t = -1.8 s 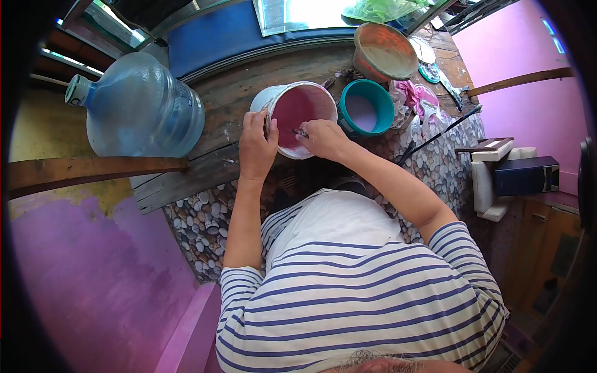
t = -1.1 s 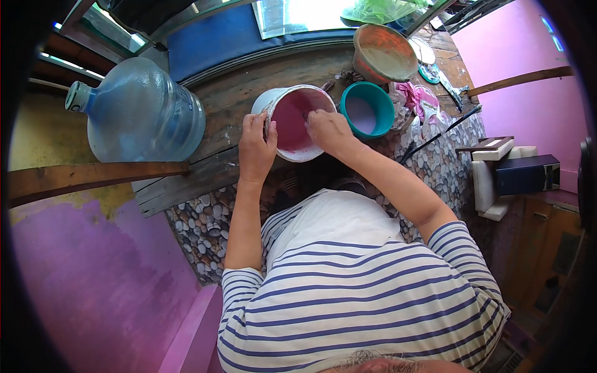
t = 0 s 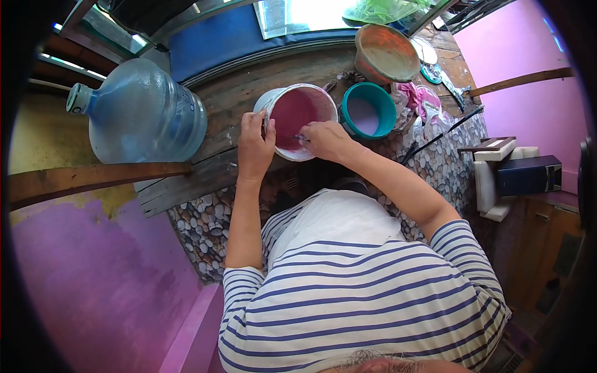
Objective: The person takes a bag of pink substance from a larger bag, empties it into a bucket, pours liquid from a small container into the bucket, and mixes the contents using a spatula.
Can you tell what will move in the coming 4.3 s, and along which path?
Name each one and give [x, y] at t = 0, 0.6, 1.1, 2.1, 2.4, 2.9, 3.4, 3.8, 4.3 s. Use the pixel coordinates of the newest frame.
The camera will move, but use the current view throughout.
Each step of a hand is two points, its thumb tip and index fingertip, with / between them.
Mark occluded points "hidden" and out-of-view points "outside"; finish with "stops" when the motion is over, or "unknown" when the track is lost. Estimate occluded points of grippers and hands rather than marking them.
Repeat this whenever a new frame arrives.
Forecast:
small metal spatula: [301, 137] [290, 131] [310, 110] [298, 125] [300, 129] [284, 123] [281, 127] [294, 110] [292, 115]
left hand: [272, 121]/[266, 111] [275, 118]/[269, 109] [274, 120]/[268, 110] [267, 126]/[261, 115] [264, 127]/[258, 117] [261, 128]/[255, 118] [260, 127]/[255, 117] [265, 125]/[258, 115] [266, 122]/[259, 112]
right hand: [302, 141]/[306, 138] [296, 138]/[297, 132] [314, 117]/[319, 116] [301, 131]/[305, 128] [302, 132]/[307, 129] [283, 129]/[290, 127] [282, 133]/[290, 132] [299, 118]/[302, 119] [303, 123]/[302, 121]

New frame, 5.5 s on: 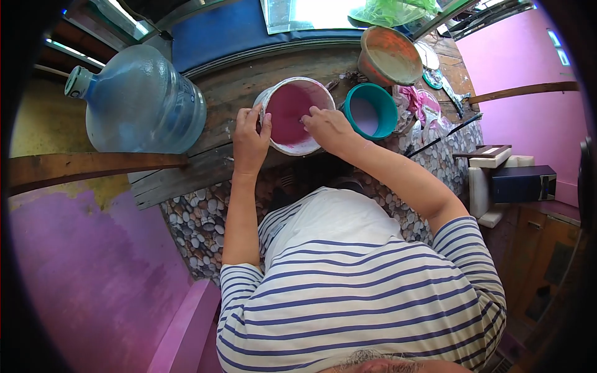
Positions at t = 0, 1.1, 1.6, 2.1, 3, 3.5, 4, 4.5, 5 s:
small metal spatula: [303, 121] [302, 117] [296, 133] [305, 120] [304, 108] [296, 118] [304, 126] [284, 117] [284, 130]
right hand: [312, 123]/[311, 122] [302, 127]/[307, 123] [300, 130]/[302, 127] [309, 126]/[311, 123] [309, 115]/[313, 112] [300, 118]/[304, 116] [308, 123]/[311, 123] [281, 122]/[288, 121] [286, 131]/[292, 129]

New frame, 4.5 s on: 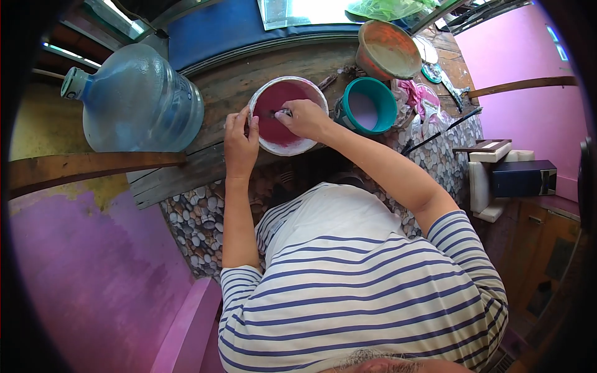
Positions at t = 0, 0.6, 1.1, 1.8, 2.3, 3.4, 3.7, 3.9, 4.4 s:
white plastic bucket: [288, 116] [291, 118] [289, 117] [291, 113] [290, 113] [293, 111] [293, 110] [292, 109] [309, 108]
small metal spatula: [282, 112] [282, 125] [289, 124] [288, 117] [299, 120] [299, 107] [295, 108] [293, 103] [282, 109]
left hand: [258, 118]/[251, 107] [259, 119]/[253, 108] [258, 117]/[252, 106] [262, 114]/[255, 104] [262, 113]/[255, 103] [268, 112]/[260, 101] [267, 111]/[260, 101] [268, 110]/[260, 99] [281, 107]/[277, 92]
right hand: [279, 117]/[285, 116] [284, 126]/[290, 124] [289, 125]/[297, 122] [293, 117]/[298, 115] [300, 120]/[304, 116] [302, 113]/[305, 110] [299, 113]/[301, 110] [298, 108]/[300, 103] [287, 108]/[287, 97]

